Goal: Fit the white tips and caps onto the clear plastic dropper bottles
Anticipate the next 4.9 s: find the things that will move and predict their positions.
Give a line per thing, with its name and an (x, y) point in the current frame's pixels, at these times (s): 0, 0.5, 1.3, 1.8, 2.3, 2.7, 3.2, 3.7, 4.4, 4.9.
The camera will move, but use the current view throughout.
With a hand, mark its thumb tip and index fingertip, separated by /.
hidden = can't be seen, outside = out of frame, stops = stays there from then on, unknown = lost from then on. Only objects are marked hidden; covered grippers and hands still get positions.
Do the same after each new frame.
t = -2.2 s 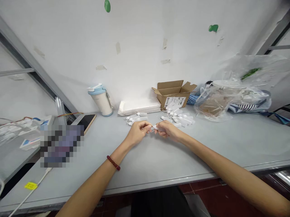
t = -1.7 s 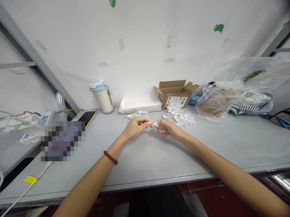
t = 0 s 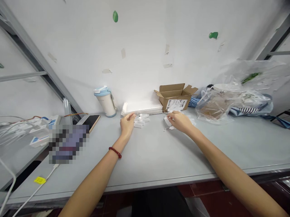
clear dropper bottle with white tip: (168, 121) (165, 121) (158, 122) (153, 123) (153, 125) stops
left hand: (135, 115)/(135, 113) (139, 119)/(139, 115) (147, 118)/(149, 122) (149, 118)/(148, 121) (148, 119)/(148, 122) (147, 119)/(148, 122) (147, 120)/(147, 122) (147, 120)/(147, 122) (147, 119)/(148, 122) (150, 119)/(149, 123)
right hand: (169, 118)/(168, 118) (166, 123)/(165, 124) (159, 127)/(157, 123) (155, 129)/(153, 124) (154, 131)/(151, 125) (154, 131)/(151, 126) (154, 131)/(151, 126) (154, 131)/(151, 126) (154, 131)/(151, 127) (154, 130)/(152, 129)

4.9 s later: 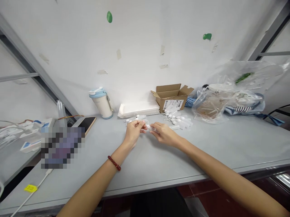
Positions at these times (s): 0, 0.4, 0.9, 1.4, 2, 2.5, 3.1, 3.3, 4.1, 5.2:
clear dropper bottle with white tip: (150, 127) (150, 126) (151, 126) (133, 121) (136, 122) hidden hidden hidden hidden hidden
clear dropper bottle with white tip: hidden hidden hidden hidden (166, 126) (156, 125) (154, 126) (153, 126) (153, 126) (152, 130)
left hand: (147, 120)/(146, 124) (148, 120)/(147, 126) (148, 121)/(147, 126) (126, 117)/(128, 119) (129, 118)/(132, 116) (149, 124)/(151, 125) (148, 124)/(149, 125) (148, 123)/(149, 127) (149, 124)/(149, 127) (149, 130)/(151, 134)
right hand: (152, 132)/(150, 130) (151, 130)/(149, 129) (152, 129)/(149, 125) (171, 124)/(165, 124) (169, 127)/(163, 126) (157, 127)/(151, 125) (153, 126)/(150, 126) (153, 126)/(149, 126) (153, 126)/(149, 128) (153, 131)/(151, 128)

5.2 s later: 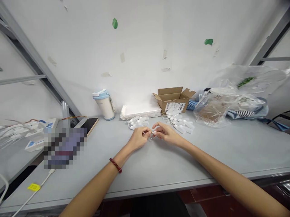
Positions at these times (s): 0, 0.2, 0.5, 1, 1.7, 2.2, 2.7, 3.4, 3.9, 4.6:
clear dropper bottle with white tip: (154, 132) (154, 128) (154, 129) (137, 121) hidden hidden hidden hidden hidden hidden
clear dropper bottle with white tip: hidden hidden hidden hidden (174, 126) (158, 132) stops
left hand: (151, 132)/(153, 136) (149, 128)/(152, 130) (151, 128)/(151, 132) (133, 120)/(135, 120) (152, 138)/(151, 140) (153, 134)/(153, 136) (151, 130)/(148, 136) (153, 128)/(153, 132) (154, 129)/(154, 133) (154, 132)/(153, 135)
right hand: (154, 133)/(153, 130) (155, 129)/(154, 127) (155, 129)/(153, 127) (172, 124)/(171, 122) (177, 128)/(176, 129) (159, 133)/(161, 138) (155, 130)/(157, 133) (155, 128)/(158, 135) stops

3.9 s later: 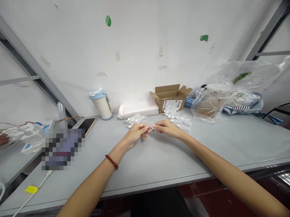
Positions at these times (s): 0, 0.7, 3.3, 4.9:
right hand: (152, 125)/(156, 133) (151, 127)/(156, 135) (180, 127)/(180, 126) (175, 128)/(175, 128)

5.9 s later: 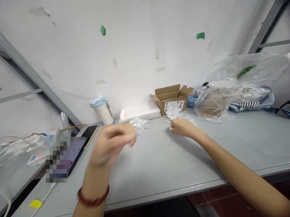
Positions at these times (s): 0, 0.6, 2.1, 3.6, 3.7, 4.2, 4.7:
clear dropper bottle with white tip: (171, 128) (160, 131) (160, 133) (156, 131) stops
left hand: (141, 128)/(142, 131) (149, 131)/(151, 130) (115, 200)/(121, 199) (151, 129)/(151, 131) stops
right hand: (174, 129)/(175, 131) (158, 132)/(159, 131) (158, 133)/(159, 133) (156, 132)/(156, 131) stops

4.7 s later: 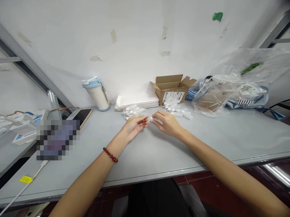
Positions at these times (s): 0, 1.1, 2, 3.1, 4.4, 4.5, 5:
clear dropper bottle with white tip: (152, 119) (152, 119) (152, 120) (151, 116) (146, 117) stops
clear dropper bottle with white tip: hidden hidden hidden hidden (182, 112) (183, 113) (178, 108)
left hand: (146, 116)/(147, 118) (147, 116)/(147, 118) (148, 117)/(147, 119) (148, 116)/(146, 120) (137, 121)/(136, 125) (138, 121)/(137, 125) (141, 122)/(142, 123)
right hand: (152, 120)/(152, 119) (151, 121)/(152, 119) (152, 120)/(152, 119) (152, 120)/(152, 116) (185, 116)/(183, 112) (186, 115)/(183, 112) (181, 111)/(180, 109)

